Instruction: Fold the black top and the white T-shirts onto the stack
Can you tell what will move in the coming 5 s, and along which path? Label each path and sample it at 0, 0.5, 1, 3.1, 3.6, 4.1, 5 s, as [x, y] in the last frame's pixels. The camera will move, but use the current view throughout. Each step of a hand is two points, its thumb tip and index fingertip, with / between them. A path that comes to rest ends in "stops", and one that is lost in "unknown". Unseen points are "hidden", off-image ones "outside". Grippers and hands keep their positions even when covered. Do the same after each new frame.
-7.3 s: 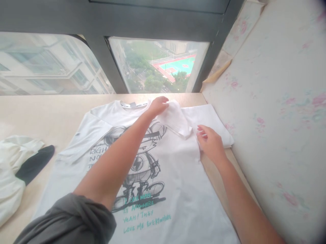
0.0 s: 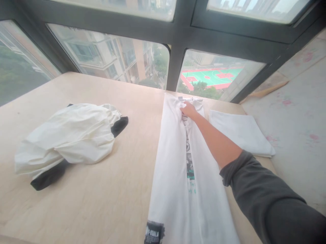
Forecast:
white T-shirt with koala print: [187, 173] [185, 178] hidden [191, 179] [191, 182] [193, 185] [213, 219]
right hand: [182, 107]/[182, 101] [180, 111]/[177, 103] [205, 181]/[199, 177] outside outside outside outside

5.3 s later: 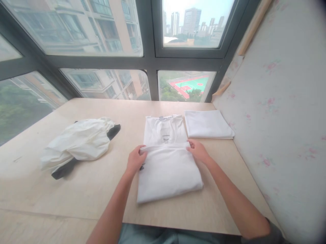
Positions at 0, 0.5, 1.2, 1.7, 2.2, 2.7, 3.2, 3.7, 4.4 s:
white T-shirt with koala print: [168, 159] [168, 157] [168, 155] [170, 158] [169, 177] [171, 184] [169, 175] [170, 174] [171, 179]
left hand: [147, 152]/[146, 147] [148, 148]/[145, 141] [143, 192]/[140, 183] [142, 196]/[138, 186] [138, 222]/[136, 208] [153, 162]/[153, 153] [155, 161]/[156, 150] stops
right hand: [188, 144]/[187, 142] [192, 145]/[190, 138] [200, 189]/[200, 174] [203, 191]/[202, 179] [208, 214]/[202, 202] [166, 148]/[165, 144] [142, 131]/[141, 128] [148, 128]/[147, 127] [158, 133]/[157, 135]

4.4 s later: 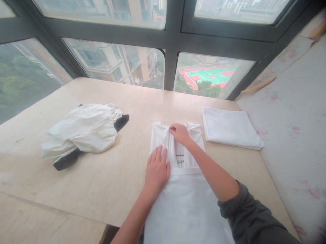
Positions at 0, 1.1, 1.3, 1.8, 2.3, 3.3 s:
white T-shirt with koala print: [183, 186] [182, 182] [182, 182] [182, 182] [181, 182] [190, 182]
left hand: [167, 162]/[166, 150] [173, 141]/[173, 131] [185, 134]/[186, 127] [190, 130]/[187, 131] [187, 138]/[183, 132] [185, 177]/[187, 166]
right hand: [170, 130]/[169, 132] [194, 129]/[189, 127] [193, 127]/[188, 127] [196, 125]/[191, 127] [192, 126]/[189, 127] [184, 142]/[181, 134]

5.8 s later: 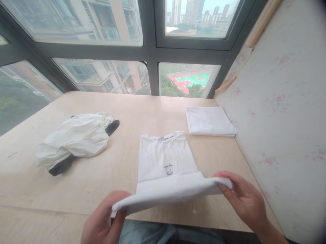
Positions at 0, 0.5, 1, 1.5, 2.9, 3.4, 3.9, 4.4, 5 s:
white T-shirt with koala print: [168, 176] [166, 156] [167, 156] [166, 156] [207, 121] [207, 114] [207, 115] [209, 117] [211, 119]
left hand: [124, 195]/[126, 189] [141, 136]/[142, 138] [157, 145]/[155, 135] [141, 154]/[136, 148] [182, 116]/[181, 113] [192, 123]/[186, 118] [193, 122]/[187, 117] [193, 126]/[188, 122] [146, 142]/[141, 134]
right hand: [219, 185]/[217, 175] [185, 130]/[183, 126] [177, 141]/[175, 133] [190, 147]/[191, 140] [232, 112]/[231, 109] [218, 123]/[219, 118] [229, 130]/[223, 123] [231, 133]/[225, 126] [187, 164]/[184, 153]

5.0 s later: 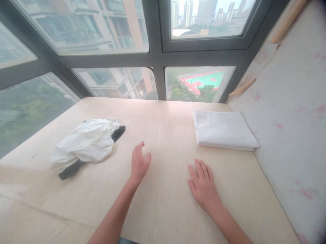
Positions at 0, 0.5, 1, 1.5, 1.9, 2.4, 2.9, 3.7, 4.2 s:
plain cream-white T-shirt: [88, 141] [88, 140] [151, 171] [157, 177] [152, 171] [152, 172] [158, 172] [167, 172] [161, 173]
left hand: [148, 152]/[144, 142] [100, 146]/[96, 151] [186, 204]/[188, 206] [140, 167]/[139, 165] [173, 211]/[173, 193] [152, 188]/[156, 183] [151, 198]/[156, 193] [141, 201]/[142, 197] [157, 201]/[161, 193]
right hand: [192, 180]/[189, 167] [190, 180]/[189, 168] [194, 182]/[191, 172] [199, 194]/[192, 183] [185, 175]/[181, 168] [178, 203]/[173, 187] [208, 187]/[206, 184] [152, 196]/[145, 187] [198, 173]/[188, 165]

